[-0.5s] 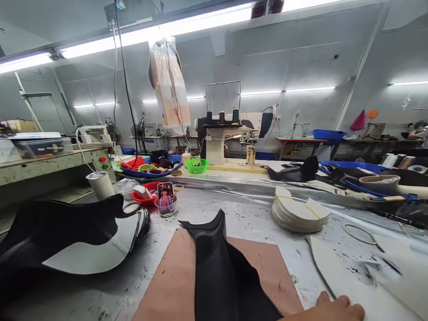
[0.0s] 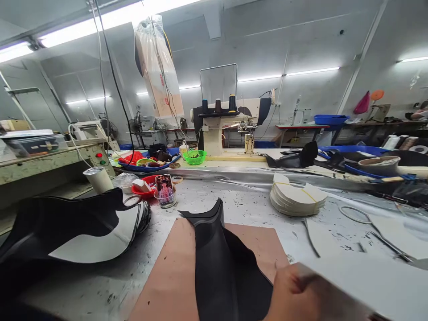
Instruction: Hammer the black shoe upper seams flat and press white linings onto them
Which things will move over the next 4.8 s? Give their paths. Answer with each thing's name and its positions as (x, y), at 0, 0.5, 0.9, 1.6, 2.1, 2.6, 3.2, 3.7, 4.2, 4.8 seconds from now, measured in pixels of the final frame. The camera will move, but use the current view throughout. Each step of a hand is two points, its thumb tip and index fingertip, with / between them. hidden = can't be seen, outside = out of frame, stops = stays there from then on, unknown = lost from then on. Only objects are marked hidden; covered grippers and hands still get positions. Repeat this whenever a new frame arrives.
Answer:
white U-shaped lining: (371, 285) outside (234, 313) (234, 315) (236, 315) (235, 311) (237, 317) (238, 316) (234, 303) (231, 294)
black shoe upper: (224, 267) (224, 267) (224, 267) (224, 267) (224, 267) (224, 267) (224, 267) (224, 241) (223, 240) (224, 237)
left hand: (338, 276)/(348, 289) (220, 296)/(235, 305) (219, 277)/(222, 282) (209, 255)/(201, 261) (208, 254)/(204, 261) (207, 251)/(204, 258) (207, 253)/(204, 257) outside/(220, 256) outside outside

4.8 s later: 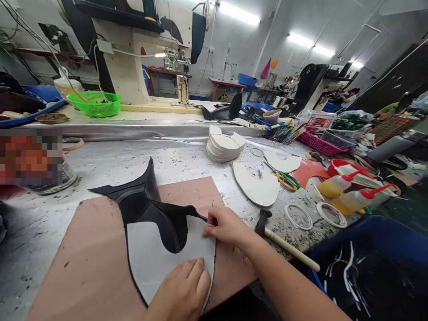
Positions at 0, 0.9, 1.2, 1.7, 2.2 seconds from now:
left hand: (200, 291)/(205, 276) (204, 243)/(197, 224) (203, 243)/(199, 226) (197, 243)/(197, 230) (199, 244)/(194, 235)
right hand: (205, 234)/(212, 229) (209, 231)/(201, 231) (212, 232)/(202, 228) (201, 221)/(190, 217) (193, 223)/(184, 220)

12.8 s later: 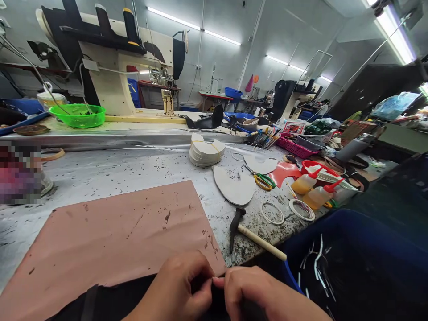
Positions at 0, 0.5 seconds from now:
left hand: (209, 279)/(212, 288) (193, 253)/(194, 251)
right hand: outside (227, 316)/outside

